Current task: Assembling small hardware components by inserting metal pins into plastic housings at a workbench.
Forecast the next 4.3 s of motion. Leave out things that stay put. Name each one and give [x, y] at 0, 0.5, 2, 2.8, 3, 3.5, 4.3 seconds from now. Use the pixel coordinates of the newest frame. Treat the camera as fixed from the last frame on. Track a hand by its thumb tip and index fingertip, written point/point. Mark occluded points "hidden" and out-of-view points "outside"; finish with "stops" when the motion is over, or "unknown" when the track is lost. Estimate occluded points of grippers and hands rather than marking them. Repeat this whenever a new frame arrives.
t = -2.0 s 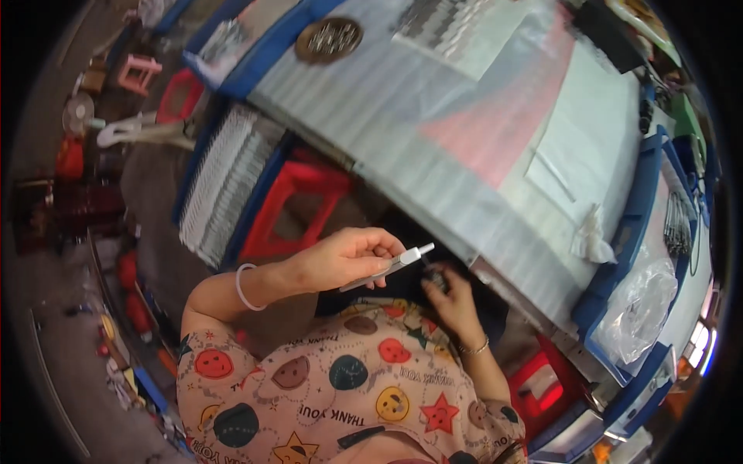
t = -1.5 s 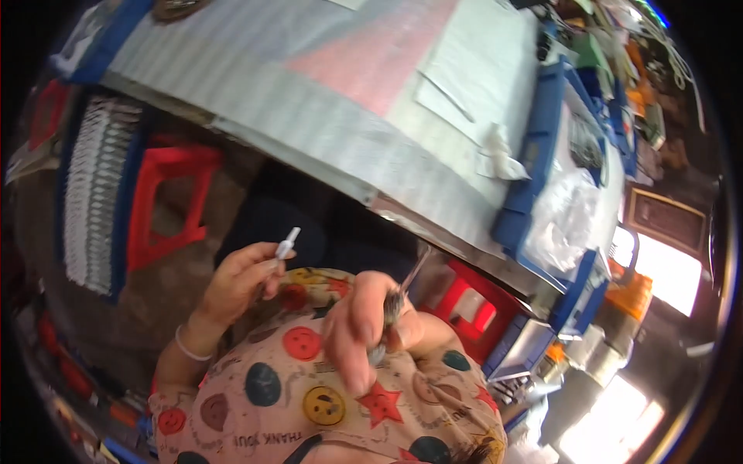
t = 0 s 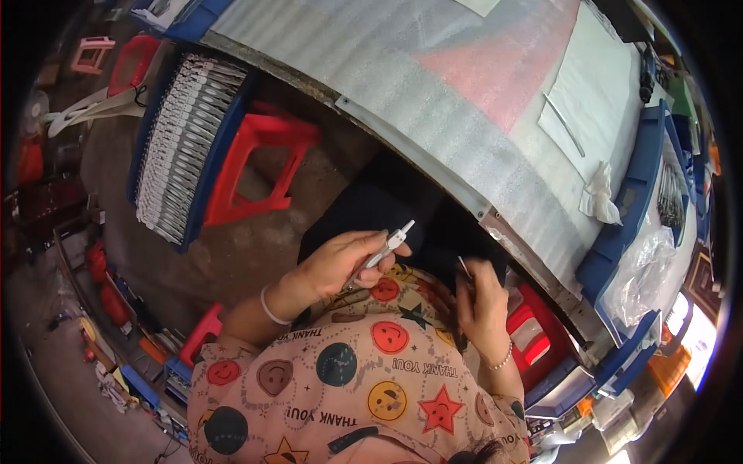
metal drawing compass with white plastic head: [383, 251] [378, 281] [387, 233] [388, 230] [387, 229] stops
small screwdriver: [468, 275] [442, 227] [418, 251] [415, 243] [400, 237] [401, 234] [403, 229]
left hand: [382, 234]/[401, 252] [382, 263]/[395, 291] [390, 241]/[394, 247] [390, 238]/[383, 239] [392, 237]/[386, 239] stops
right hand: [463, 282]/[462, 268] [426, 232]/[417, 229] [430, 267]/[425, 243] [419, 254]/[417, 235] [419, 272]/[411, 243] [414, 266]/[409, 238] [409, 258]/[407, 233]

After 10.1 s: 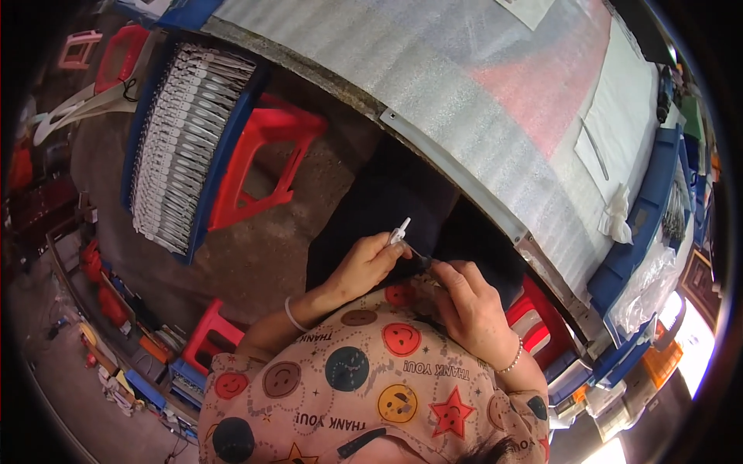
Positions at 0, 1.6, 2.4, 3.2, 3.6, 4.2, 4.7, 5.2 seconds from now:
metal drawing compass with white plastic head: [396, 237] [401, 234] [402, 233] [406, 233] [409, 234] stops
small screwdriver: [430, 263] [439, 258] [444, 271] [434, 256] stops
left hand: [401, 247]/[407, 260] [404, 241]/[400, 242] [406, 243]/[403, 245] [411, 241]/[408, 246] [413, 244]/[410, 248] stops
right hand: [442, 296]/[437, 267] [447, 247]/[435, 244] [427, 258]/[417, 268] [434, 275]/[448, 259] [434, 285]/[445, 258] [439, 291]/[439, 261] [440, 286]/[442, 251] [447, 292]/[447, 257]

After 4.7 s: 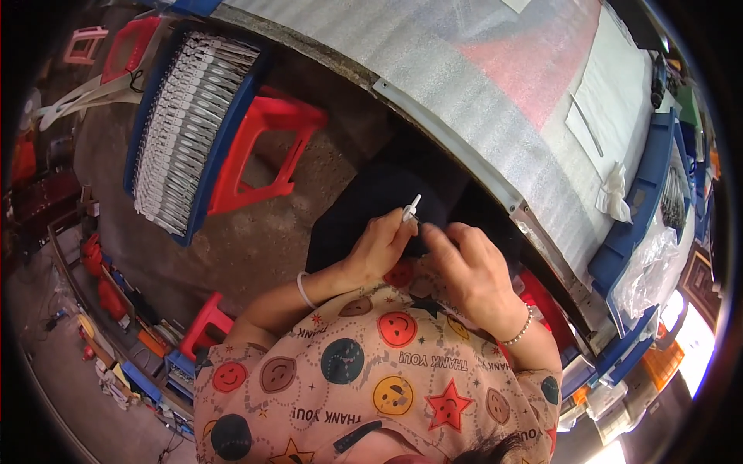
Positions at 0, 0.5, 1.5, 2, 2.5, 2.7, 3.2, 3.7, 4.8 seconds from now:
metal drawing compass with white plastic head: [407, 213] [409, 215] [409, 218] [398, 212] [400, 225] [398, 223] [400, 229] [388, 216] [398, 212]
small screwdriver: [424, 227] [429, 228] [431, 234] [439, 253] [441, 263] [439, 270] [441, 273] [413, 262] hidden
left hand: [412, 222]/[409, 227] [413, 222]/[411, 228] [408, 228]/[406, 227] [403, 224]/[401, 227] [410, 232]/[410, 247] [402, 230]/[407, 246] [402, 234]/[410, 248] [407, 257]/[410, 235] [410, 215]/[412, 229]
right hand: [436, 260]/[438, 222] [443, 268]/[443, 229] [418, 232]/[425, 215] [430, 243]/[435, 233] [423, 260]/[429, 248] [412, 267]/[420, 251] [414, 265]/[422, 249] [404, 264]/[410, 241] [514, 235]/[518, 229]

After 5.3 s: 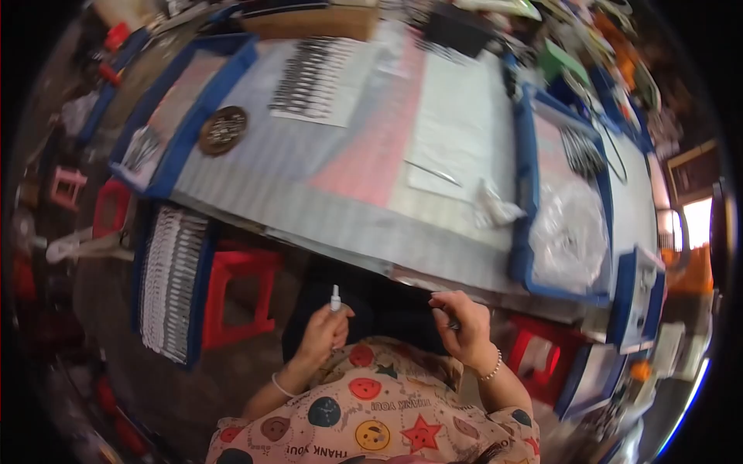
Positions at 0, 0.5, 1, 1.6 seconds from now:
metal drawing compass with white plastic head: [336, 304] [341, 305] [343, 305] [319, 305]
small screwdriver: [450, 320] [257, 119] [245, 122] [228, 127]
right hand: [435, 315]/[434, 300] [254, 132]/[259, 126] [237, 130]/[240, 122] [214, 134]/[226, 146]

